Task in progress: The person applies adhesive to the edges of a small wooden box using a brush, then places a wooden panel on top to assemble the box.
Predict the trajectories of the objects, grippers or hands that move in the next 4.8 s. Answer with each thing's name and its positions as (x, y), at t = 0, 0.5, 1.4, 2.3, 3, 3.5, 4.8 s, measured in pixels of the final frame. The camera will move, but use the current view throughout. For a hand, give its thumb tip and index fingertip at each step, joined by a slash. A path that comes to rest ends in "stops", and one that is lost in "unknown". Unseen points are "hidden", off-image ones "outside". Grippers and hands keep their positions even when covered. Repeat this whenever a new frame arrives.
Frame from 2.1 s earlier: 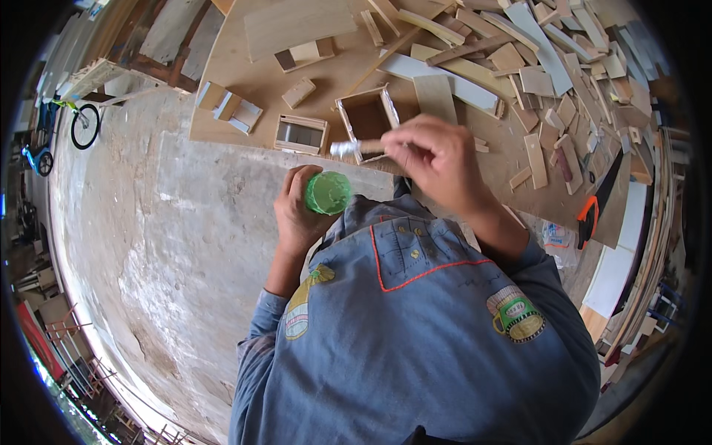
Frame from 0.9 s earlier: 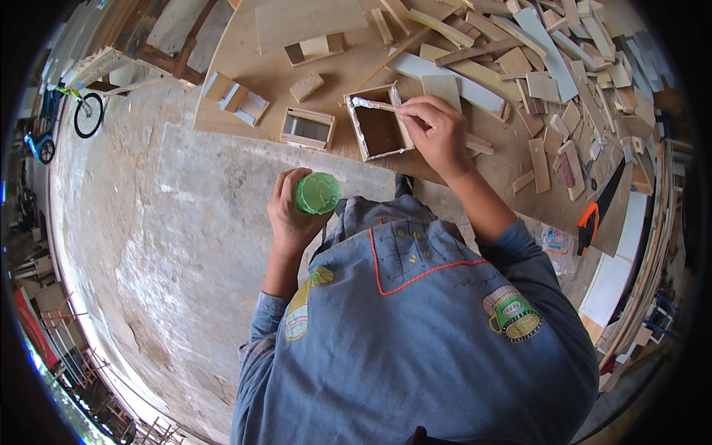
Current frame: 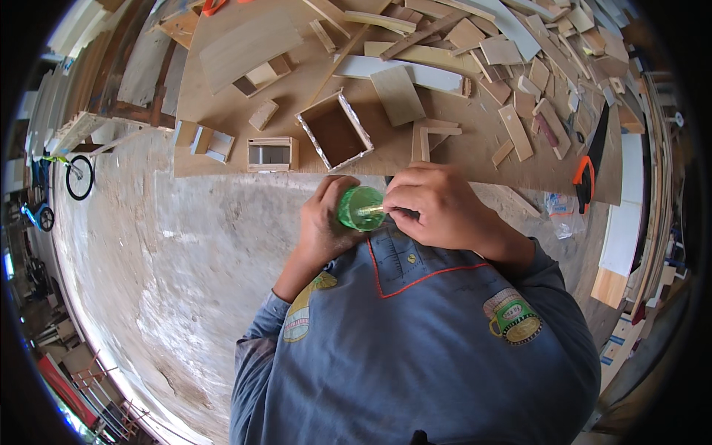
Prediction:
green plastic glue cup: (362, 208) (424, 180) (382, 203) (339, 234) (338, 230) (336, 228) (347, 217)
small wooden-handled glue brush: (373, 209) (432, 170) (349, 80) (319, 92) (337, 88) (352, 88) (323, 94)
left hand: (373, 220)/(356, 183) (438, 205)/(423, 161) (392, 207)/(365, 191) (355, 233)/(320, 228) (355, 229)/(320, 223) (354, 225)/(318, 221) (356, 220)/(329, 208)
right hand: (397, 210)/(393, 201) (444, 196)/(439, 146) (368, 64)/(361, 61) (337, 79)/(329, 73) (362, 83)/(355, 77) (379, 82)/(371, 75) (337, 85)/(332, 79)

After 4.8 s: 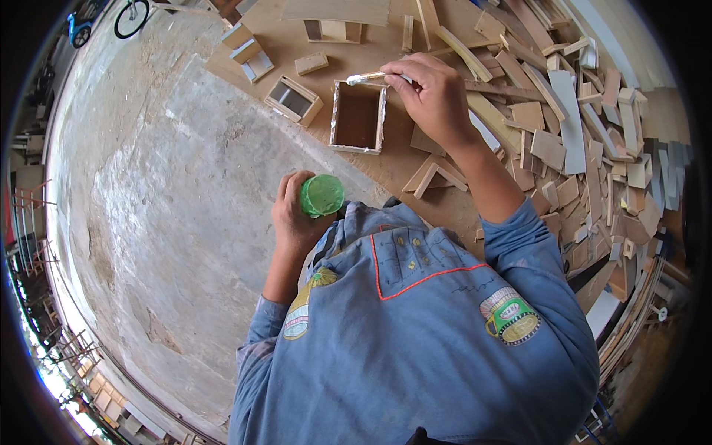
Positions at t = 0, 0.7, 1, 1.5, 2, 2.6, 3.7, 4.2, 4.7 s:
green plastic glue cup: (322, 195) (309, 199) (311, 198) (313, 199) (315, 199) (318, 199) (327, 197) (332, 195) (337, 200)
small wooden-handled glue brush: (372, 77) (362, 82) (365, 83) (386, 86) (392, 84) (391, 77) (406, 85) (410, 81) (387, 73)
left hand: (328, 202)/(312, 177) (318, 205)/(300, 182) (320, 206)/(302, 181) (323, 205)/(304, 180) (325, 207)/(305, 181) (330, 207)/(309, 181) (337, 206)/(317, 179) (346, 204)/(324, 176) (352, 209)/(329, 181)
right hand: (389, 78)/(388, 70) (386, 89)/(373, 82) (392, 90)/(379, 83) (411, 93)/(402, 85) (407, 82)/(405, 73) (401, 75)/(399, 70) (414, 86)/(415, 80) (417, 85)/(417, 79) (398, 73)/(398, 67)

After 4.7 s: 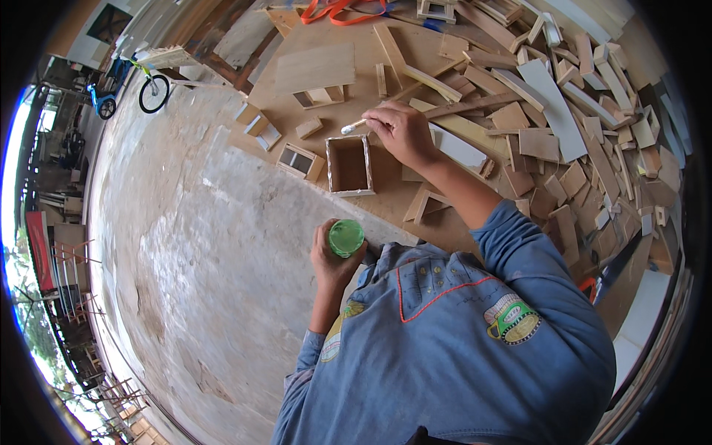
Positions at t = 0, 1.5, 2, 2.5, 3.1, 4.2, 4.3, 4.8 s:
green plastic glue cup: (346, 237) (381, 230) (476, 214) (492, 207) stops
small wooden-handled glue brush: (357, 125) (390, 234) (486, 210) (502, 206) stops
rectangular plywood panel: (413, 171) (413, 171) (413, 171) (413, 171) (408, 145) (347, 151) (347, 153) (338, 154)
left hand: (362, 244)/(338, 223) (399, 240)/(379, 211) (467, 236)/(461, 179) (422, 253)/(429, 226) (344, 240)/(346, 224) (327, 154)/(334, 152) (329, 157)/(336, 156) (322, 160)/(329, 157)
right hand: (371, 120)/(369, 116) (395, 233)/(393, 223) (462, 231)/(489, 180) (492, 217)/(520, 176) (412, 158)/(429, 156) (367, 154)/(372, 155) (369, 155)/(374, 153) (349, 183)/(353, 101)

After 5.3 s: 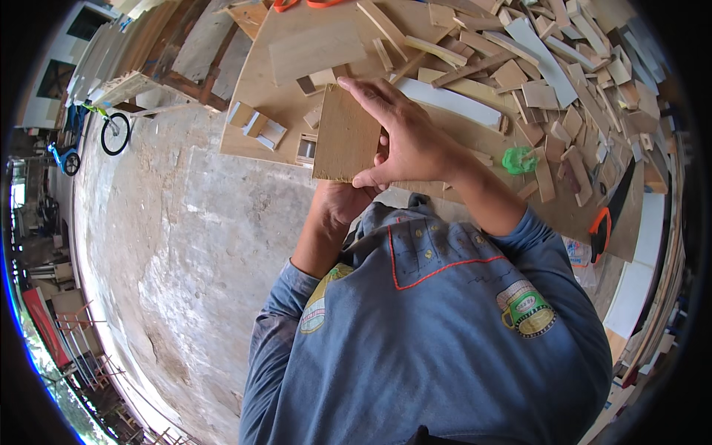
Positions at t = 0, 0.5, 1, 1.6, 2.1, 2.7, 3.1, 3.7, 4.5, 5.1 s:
rectangular plywood panel: (347, 133) (361, 135) (347, 119) (355, 129) (386, 138) (376, 140) (387, 165) (480, 162) (606, 111) (630, 124)
wooden sanding block with maroon sandpaper: (575, 176) (575, 176) (575, 176) (575, 176) (575, 176) (575, 176) (575, 176) (564, 169) (623, 146) (632, 128)
left hand: (348, 147)/(373, 131) (348, 140)/(365, 131) (331, 132)/(338, 124) (346, 140)/(368, 128) (361, 139)/(366, 137) (348, 143)/(360, 136) (389, 164)/(405, 136) (485, 171)/(484, 135) (597, 112)/(602, 110) (621, 84)/(632, 94)
right hand: (362, 180)/(344, 77) (385, 159)/(360, 96) (373, 153)/(359, 74) (378, 113)/(361, 76) (369, 109)/(366, 98) (395, 174)/(360, 101) (503, 150)/(519, 117) (562, 180)/(575, 157) (614, 161)/(626, 132) (605, 152)/(624, 119)

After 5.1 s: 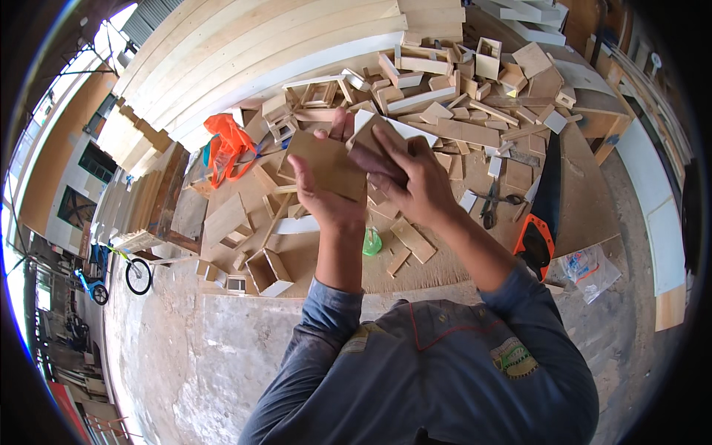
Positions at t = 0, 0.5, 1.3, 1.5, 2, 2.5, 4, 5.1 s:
rectangular plywood panel: (327, 166) (326, 159) (333, 144) (326, 141) (338, 154) (341, 181) (276, 291) (272, 267)
wooden sanding block with maroon sandpaper: (377, 150) (373, 161) (387, 130) (374, 153) (393, 149) (451, 199) (457, 205) (457, 205)
left hand: (286, 155)/(325, 136) (293, 147)/(326, 134) (298, 131)/(335, 111) (299, 129)/(335, 114) (303, 141)/(342, 126) (300, 168)/(339, 148) (242, 271)/(283, 256) (248, 323)/(260, 316)
right hand: (365, 197)/(368, 150) (370, 191)/(373, 142) (375, 169)/(378, 121) (376, 159)/(384, 111) (392, 171)/(397, 128) (443, 204)/(448, 180) (297, 311)/(254, 260) (292, 281)/(252, 246)

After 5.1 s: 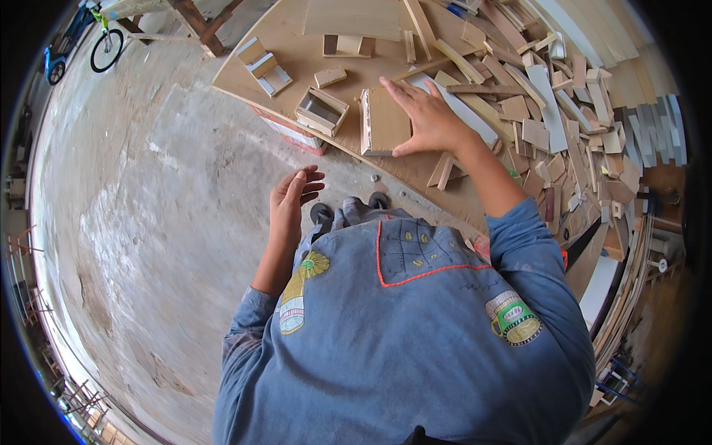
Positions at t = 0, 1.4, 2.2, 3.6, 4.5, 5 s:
left hand: (300, 173)/(315, 168) (347, 137)/(346, 115) (363, 159)/(360, 135) (362, 141)/(355, 123) (367, 140)/(356, 115) (370, 145)/(359, 114)
right hand: (398, 152)/(383, 77) (392, 154)/(391, 82) (387, 158)/(371, 86) (406, 158)/(409, 112) (400, 136)/(412, 102) (386, 139)/(403, 87)

